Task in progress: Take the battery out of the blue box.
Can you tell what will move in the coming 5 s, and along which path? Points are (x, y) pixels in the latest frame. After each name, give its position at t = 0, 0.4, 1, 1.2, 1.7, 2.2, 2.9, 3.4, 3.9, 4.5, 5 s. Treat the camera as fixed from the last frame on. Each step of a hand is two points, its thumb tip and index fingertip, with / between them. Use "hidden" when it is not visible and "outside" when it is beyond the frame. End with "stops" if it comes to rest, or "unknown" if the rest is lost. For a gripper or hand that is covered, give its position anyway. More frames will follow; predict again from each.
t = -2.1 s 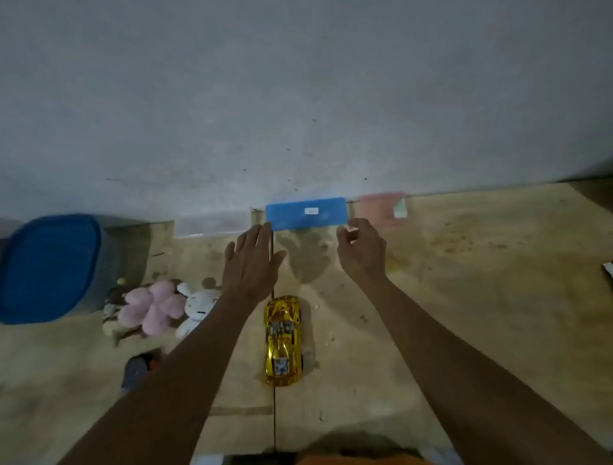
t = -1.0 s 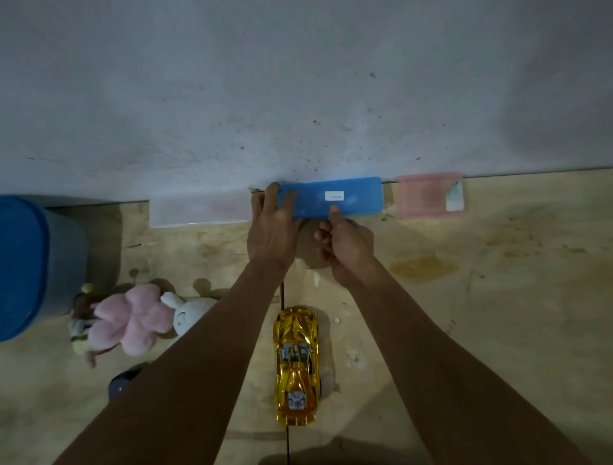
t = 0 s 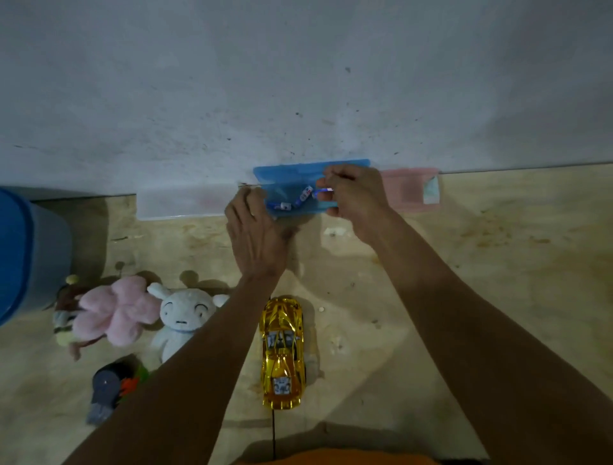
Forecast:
blue AA battery: (306, 195) (306, 195) hidden hidden hidden (301, 197) (349, 238) (335, 238) (332, 231) stops
blue AA battery: (324, 192) (324, 192) hidden hidden hidden hidden (361, 242) (359, 239) stops
blue AA battery: (281, 206) (281, 206) (281, 206) (281, 206) hidden hidden (367, 241) (368, 263) (370, 286) stops
left hand: (296, 228)/(260, 196) (275, 221)/(270, 180) (273, 219)/(270, 184) (273, 219)/(270, 182) (271, 218)/(270, 182) (272, 219)/(270, 180) (283, 212)/(268, 188) (282, 215)/(271, 183) (281, 216)/(271, 185) (286, 219)/(274, 191) (284, 211)/(274, 195)
right hand: (325, 176)/(322, 175) (330, 205)/(321, 177) (300, 223)/(298, 205) (298, 209)/(299, 198) (292, 208)/(303, 204) (302, 202)/(311, 193) (347, 237)/(351, 237) (327, 239)/(335, 223) (373, 220)/(374, 207) (340, 225)/(346, 197) (342, 221)/(347, 194)

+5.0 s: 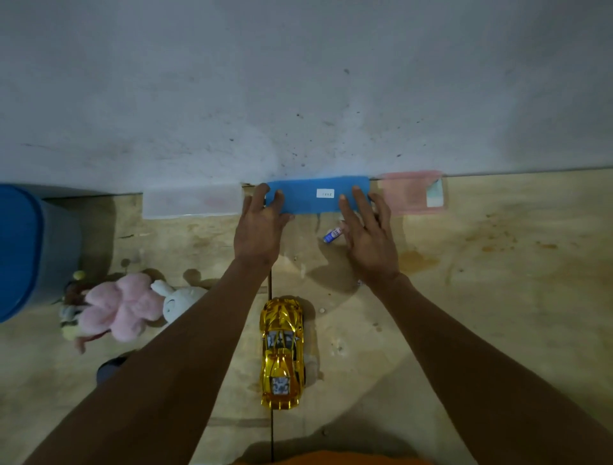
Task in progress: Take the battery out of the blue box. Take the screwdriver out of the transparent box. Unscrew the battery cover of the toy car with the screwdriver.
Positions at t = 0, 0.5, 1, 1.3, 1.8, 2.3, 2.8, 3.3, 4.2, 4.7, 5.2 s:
transparent plastic box: (193, 201) (193, 201) (193, 201) (193, 201) (195, 201) (193, 201) (202, 204) (206, 204) (197, 204) stops
red and clear screwdriver: hidden hidden hidden hidden hidden hidden (181, 217) (177, 220) (244, 222) (348, 314) (414, 379)
left hand: (286, 212)/(276, 196) (284, 223)/(272, 186) (254, 240)/(240, 215) (190, 234)/(180, 211) (162, 226)/(156, 198) (161, 221)/(155, 190) (177, 236)/(161, 196) (171, 232)/(158, 201) (166, 228)/(152, 201) (278, 334)/(259, 296) (307, 372)/(304, 328)
right hand: (343, 223)/(348, 195) (348, 224)/(348, 193) (355, 224)/(353, 201) (308, 218)/(310, 197) (187, 203)/(177, 221) (177, 194)/(172, 212) (194, 202)/(191, 196) (194, 216)/(191, 213) (247, 218)/(257, 197) (350, 301)/(347, 281) (412, 369)/(406, 349)

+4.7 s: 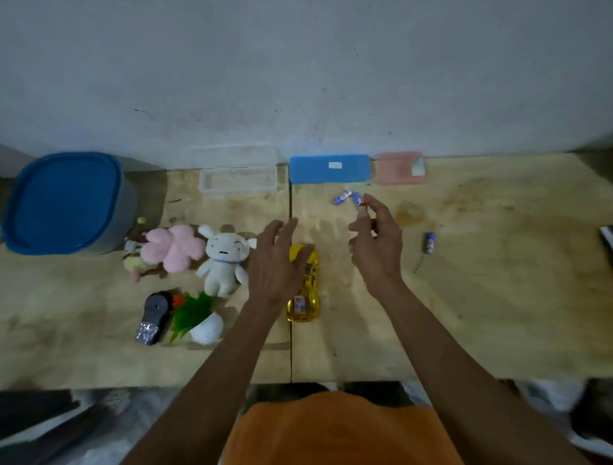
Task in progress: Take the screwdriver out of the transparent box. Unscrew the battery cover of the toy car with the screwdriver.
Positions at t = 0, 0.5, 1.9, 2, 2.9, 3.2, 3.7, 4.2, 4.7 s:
gold toy car: (304, 283) (305, 276) (332, 344) (354, 336) (430, 318) (425, 325) (425, 331) (417, 332) (400, 324)
red and clear screwdriver: (363, 213) (411, 269) (406, 320) (436, 300) (544, 269) (540, 278) (533, 281) (503, 283) (488, 271)
black battery cover: hidden hidden (335, 342) (356, 333) (437, 321) (432, 327) (431, 332) (422, 333) (405, 325)
left hand: (308, 246)/(294, 221) (326, 297)/(324, 260) (354, 355)/(322, 288) (380, 347)/(343, 275) (466, 339)/(416, 249) (459, 344)/(411, 255) (461, 354)/(411, 259) (456, 356)/(403, 261) (430, 341)/(390, 258)
right hand: (364, 205)/(361, 194) (410, 265)/(405, 252) (393, 300)/(430, 250) (416, 283)/(461, 233) (522, 246)/(595, 194) (516, 259)/(585, 207) (517, 264)/(579, 211) (487, 268)/(535, 208) (477, 260)/(528, 197)

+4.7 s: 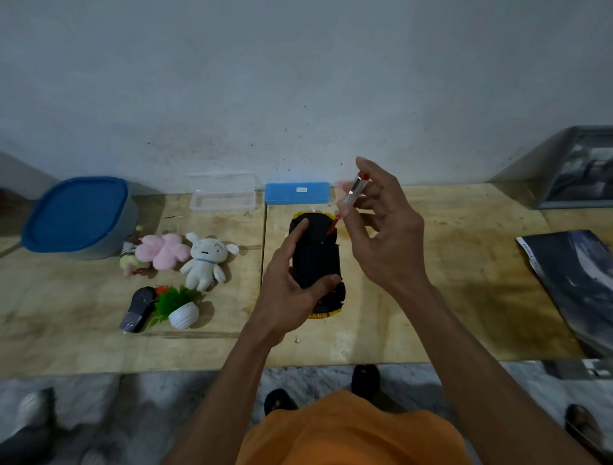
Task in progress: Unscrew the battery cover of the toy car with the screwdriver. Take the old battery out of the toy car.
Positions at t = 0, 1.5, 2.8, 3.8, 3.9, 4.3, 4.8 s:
gold toy car: (315, 265) (289, 270) (257, 274) (256, 257) (260, 257) (265, 266) (274, 261)
red and clear screwdriver: (346, 203) (259, 237) (249, 210) (296, 234) (296, 235) (302, 245) (298, 214)
black battery cover: (317, 263) (288, 264) (274, 254) (297, 273) stops
blue AA battery: hidden hidden (256, 265) (255, 248) (259, 248) (264, 257) (272, 252)
blue AA battery: hidden hidden (256, 272) (255, 254) (260, 254) (264, 264) (273, 258)
blue AA battery: hidden hidden (256, 279) (256, 260) (259, 260) (265, 270) (274, 265)
left hand: (338, 279)/(308, 220) (306, 285)/(278, 226) (270, 287)/(250, 241) (268, 267)/(249, 228) (271, 268)/(253, 228) (279, 276)/(258, 236) (286, 275)/(265, 232)
right hand: (346, 202)/(362, 160) (289, 243)/(278, 242) (278, 241)/(279, 240) (316, 260)/(317, 255) (314, 260)/(318, 256) (312, 262)/(317, 265) (300, 237)/(295, 237)

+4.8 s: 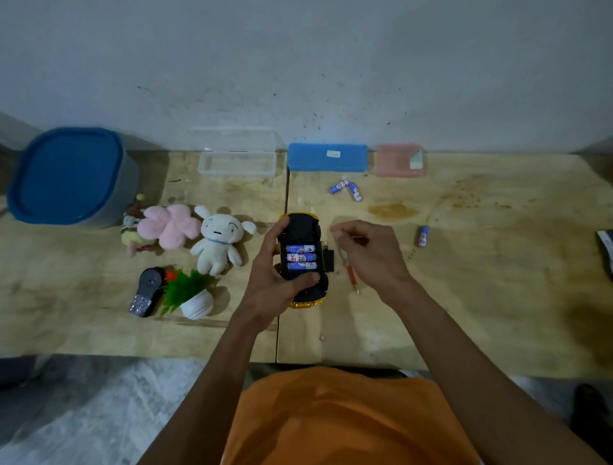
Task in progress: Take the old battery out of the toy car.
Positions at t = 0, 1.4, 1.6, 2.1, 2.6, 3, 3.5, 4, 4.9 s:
gold toy car: (303, 260) (326, 247) (322, 247) (328, 245) (321, 244) (327, 252) (327, 247) (320, 243) (316, 244)
blue AA battery: (301, 248) (328, 223) (365, 238) (345, 231) (336, 229) (347, 231) (344, 223) (371, 250) (350, 260)
blue AA battery: (302, 257) (324, 245) (321, 244) hidden hidden hidden (330, 244) (362, 250) hidden
blue AA battery: (302, 266) (326, 254) (321, 254) (321, 253) (325, 256) (328, 259) (327, 254) (320, 250) (317, 247)
left hand: (316, 279)/(292, 222) (342, 270)/(320, 208) (336, 269)/(314, 208) (346, 273)/(324, 208) (340, 275)/(320, 206) (339, 276)/(323, 211) (340, 274)/(320, 206) (331, 274)/(306, 202) (333, 273)/(303, 206)
right hand: (337, 232)/(330, 231) (331, 221)/(331, 218) (358, 219)/(347, 209) (314, 238)/(323, 243) (312, 242)/(317, 240) (323, 242)/(322, 243) (320, 226)/(316, 230) (342, 241)/(332, 243) (341, 234)/(328, 241)

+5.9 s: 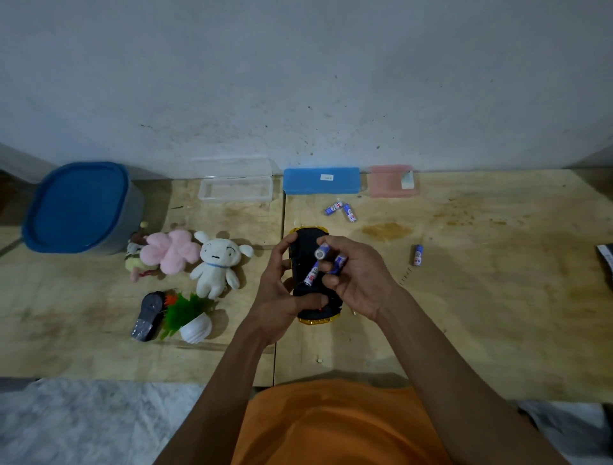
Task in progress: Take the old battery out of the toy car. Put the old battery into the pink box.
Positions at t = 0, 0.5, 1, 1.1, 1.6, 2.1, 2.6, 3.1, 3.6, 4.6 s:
gold toy car: (314, 275) (315, 275) (283, 305) (279, 309) (283, 289) (274, 293) (256, 286) stops
blue AA battery: (338, 265) (341, 268) (351, 274) (352, 275) (350, 322) (353, 319) (425, 251) (419, 230) (415, 212) (404, 180)
blue AA battery: (322, 252) (337, 268) (346, 269) (348, 269) (346, 330) hidden hidden hidden hidden hidden
blue AA battery: (312, 273) (311, 276) (345, 246) (356, 251) (345, 333) hidden hidden hidden hidden hidden
left hand: (326, 307)/(303, 237) (324, 307)/(304, 237) (292, 335)/(268, 270) (287, 337)/(265, 275) (285, 320)/(273, 263) (275, 315)/(260, 262) (365, 219)/(358, 199) (389, 192)/(380, 167) (394, 191)/(381, 171) (384, 194)/(379, 171)
right hand: (323, 242)/(315, 244) (316, 279)/(308, 268) (347, 240)/(334, 252) (349, 228)/(338, 254) (346, 295)/(334, 304) (348, 273)/(344, 290) (412, 208)/(418, 215) (408, 185)/(407, 196) (411, 185)/(409, 194) (402, 179)/(397, 170)

